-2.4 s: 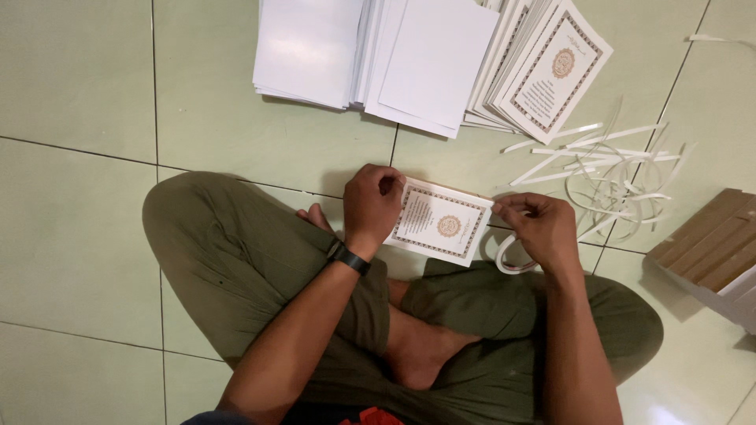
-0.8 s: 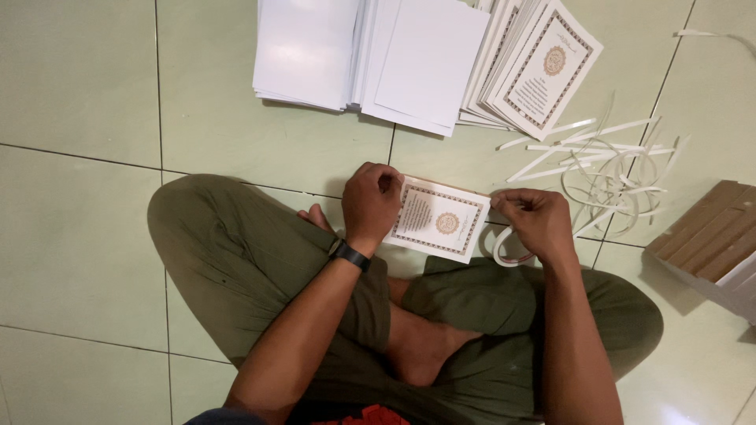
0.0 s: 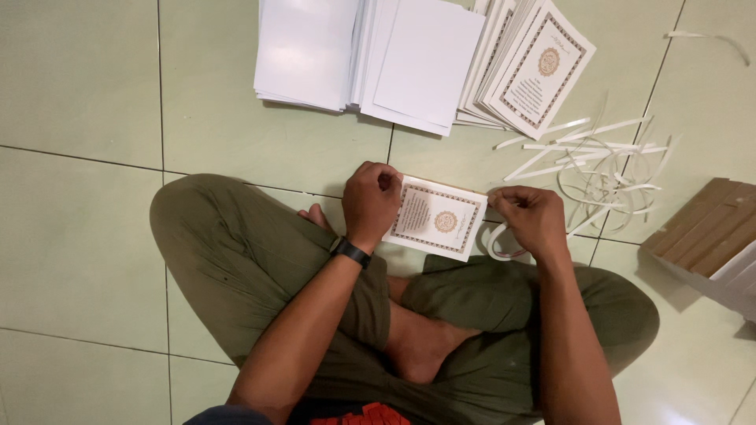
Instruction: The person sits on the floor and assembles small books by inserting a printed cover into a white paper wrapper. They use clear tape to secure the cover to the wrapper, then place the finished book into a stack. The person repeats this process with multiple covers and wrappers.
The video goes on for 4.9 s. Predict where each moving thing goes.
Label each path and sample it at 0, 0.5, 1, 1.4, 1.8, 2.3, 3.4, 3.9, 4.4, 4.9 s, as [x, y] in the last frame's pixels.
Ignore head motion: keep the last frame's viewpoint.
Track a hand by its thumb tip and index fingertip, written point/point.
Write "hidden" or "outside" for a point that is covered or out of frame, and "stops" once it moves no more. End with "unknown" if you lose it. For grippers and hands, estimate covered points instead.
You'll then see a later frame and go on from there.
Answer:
roll of white tape: [509, 241] [508, 239] [505, 240] [505, 240] [505, 242] [504, 241] [506, 241] [502, 244] [517, 253] [456, 323]
left hand: [393, 178]/[395, 179] [393, 181]/[394, 180] [380, 173]/[387, 171] [477, 193]/[471, 197] [456, 193]/[454, 193] [406, 182]/[406, 180] [486, 198]/[480, 202] [485, 198]/[481, 206] [519, 276]/[514, 236] [446, 299]/[462, 304]
right hand: [493, 200]/[494, 196] [492, 199]/[494, 198] [490, 200]/[495, 199] [496, 203]/[496, 199] [496, 205]/[496, 201] [495, 206]/[495, 201] [493, 207]/[491, 202] [494, 210]/[493, 199] [561, 224]/[551, 216] [548, 349]/[540, 335]

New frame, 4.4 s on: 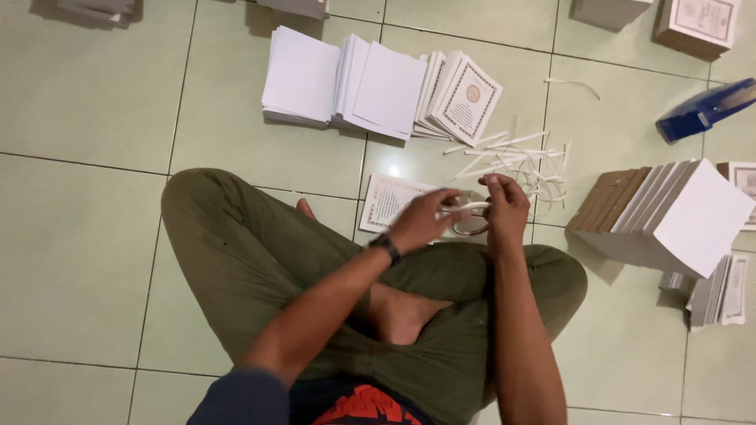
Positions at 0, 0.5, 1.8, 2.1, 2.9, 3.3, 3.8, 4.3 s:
roll of white tape: [467, 213] [426, 249] [426, 283] [422, 285] [477, 231] [494, 217] stops
left hand: [468, 213]/[462, 195] [414, 222]/[427, 226] [437, 249]/[438, 265] [435, 250]/[436, 267] [383, 179]/[388, 175] [382, 183]/[378, 172] [378, 175]/[373, 174] [397, 178]/[373, 174]
right hand: [492, 179]/[485, 178] [491, 240]/[485, 236] [470, 265]/[468, 264] [459, 267]/[457, 265] [463, 240]/[489, 203] [409, 183]/[442, 180] [418, 187]/[443, 183] [406, 184]/[441, 176]

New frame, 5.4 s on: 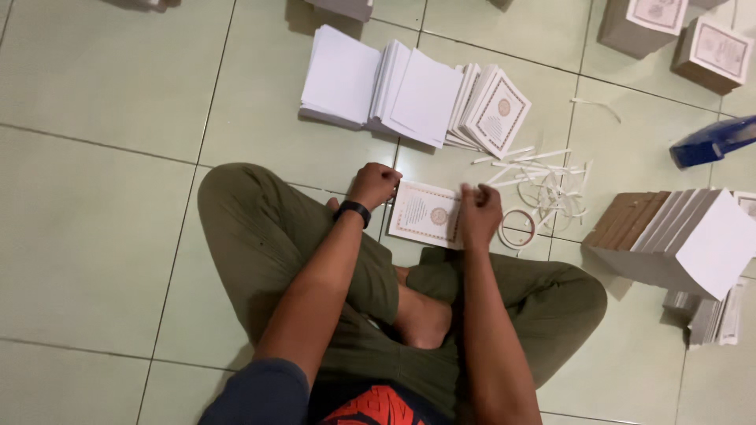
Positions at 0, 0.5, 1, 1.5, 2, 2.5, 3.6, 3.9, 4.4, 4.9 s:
white tape backing strip: hidden hidden hidden hidden hidden hidden [402, 181] [415, 177] [583, 213] [563, 203]
left hand: [396, 177]/[399, 176] [403, 191]/[401, 179] [398, 188]/[402, 182] [394, 187]/[401, 184] [393, 186]/[399, 185] [391, 188]/[398, 185] [399, 189]/[400, 182] [400, 190]/[400, 181] [426, 237]/[449, 204] [438, 206]/[456, 190]
right hand: [465, 185]/[481, 187] [439, 190]/[469, 183] [412, 185]/[414, 184] [407, 183]/[408, 184] [405, 180]/[410, 181] [397, 182]/[404, 182] [399, 181]/[409, 180] [419, 167]/[420, 166] [595, 207]/[588, 210] [573, 200]/[561, 203]

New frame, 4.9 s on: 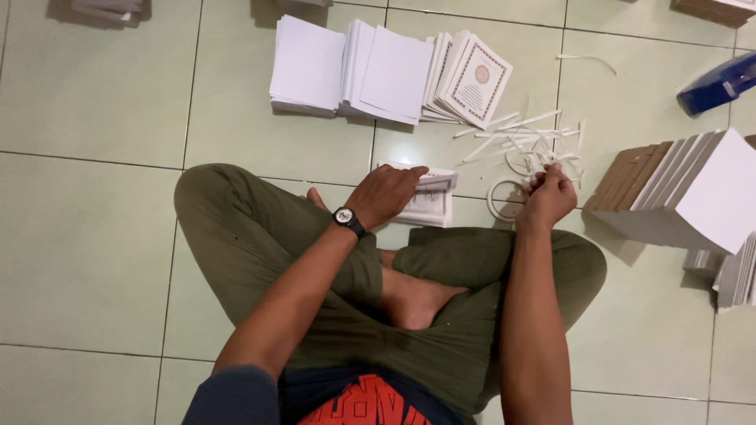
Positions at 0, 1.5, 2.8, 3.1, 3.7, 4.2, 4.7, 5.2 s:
folded white sheet with gold print inside: [396, 73] [393, 69] [402, 210] [404, 206] [414, 208] [409, 256] [417, 207] [415, 193]
left hand: [411, 186]/[426, 167] [398, 115]/[402, 84] [330, 181]/[347, 196] [327, 174]/[348, 170] [301, 173]/[357, 154] [383, 239]/[378, 203] [379, 178]/[377, 162] [379, 172]/[375, 168]
right hand: [557, 163]/[545, 168] [491, 162]/[493, 152] [448, 252]/[476, 219] [454, 255]/[480, 230] [463, 258]/[491, 234] [458, 245]/[457, 225] [450, 195]/[459, 188] [448, 191]/[453, 188]

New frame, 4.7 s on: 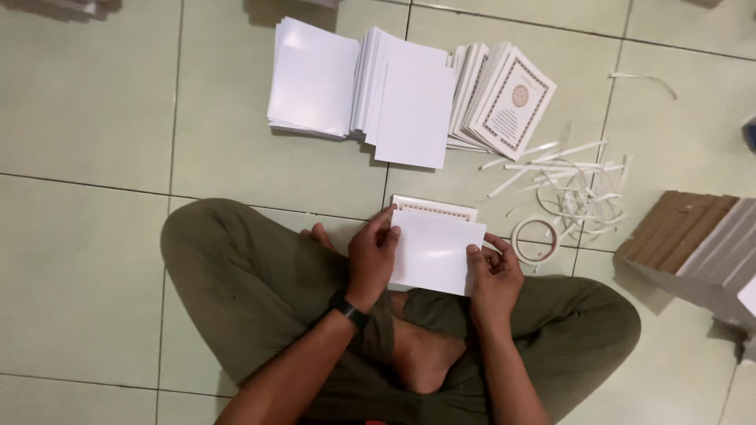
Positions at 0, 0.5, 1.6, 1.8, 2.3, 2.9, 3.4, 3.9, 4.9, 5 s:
folded white sheet with gold print inside: [435, 253] [434, 233] stops
right hand: [475, 246]/[486, 237] [472, 237]/[477, 231] [472, 229]/[479, 224] stops

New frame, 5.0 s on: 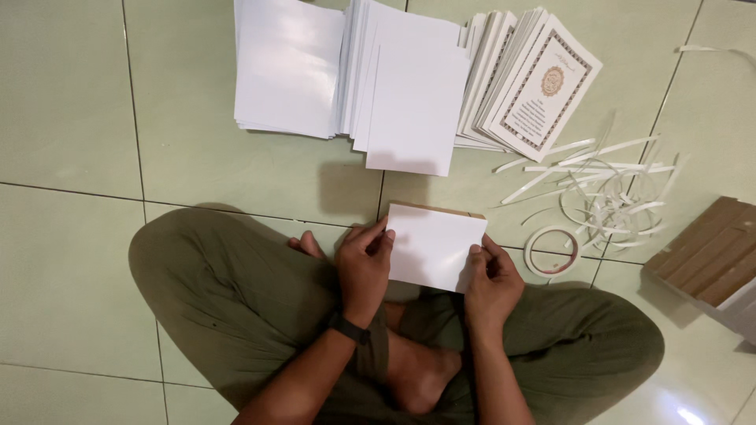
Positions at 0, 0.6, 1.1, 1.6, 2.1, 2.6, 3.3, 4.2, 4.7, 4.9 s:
small book with ornate bordered title page: [438, 210] hidden hidden hidden hidden hidden [435, 250] [434, 239] stops
left hand: [389, 232]/[384, 215] [387, 235]/[382, 218] [387, 239]/[382, 219] [414, 220]/[415, 212] [416, 230]/[415, 227] [408, 219]/[409, 217] [390, 240]/[373, 207] [397, 259]/[377, 217] [399, 263]/[417, 218] [398, 267]/[409, 209]
right hand: [477, 248]/[484, 238] [478, 251]/[485, 241] [475, 252]/[490, 239] [472, 232]/[478, 222] [474, 230]/[478, 222] [471, 225]/[482, 217] [484, 246]/[511, 229] [467, 254]/[500, 235] [429, 259]/[436, 223] [411, 250]/[417, 213]

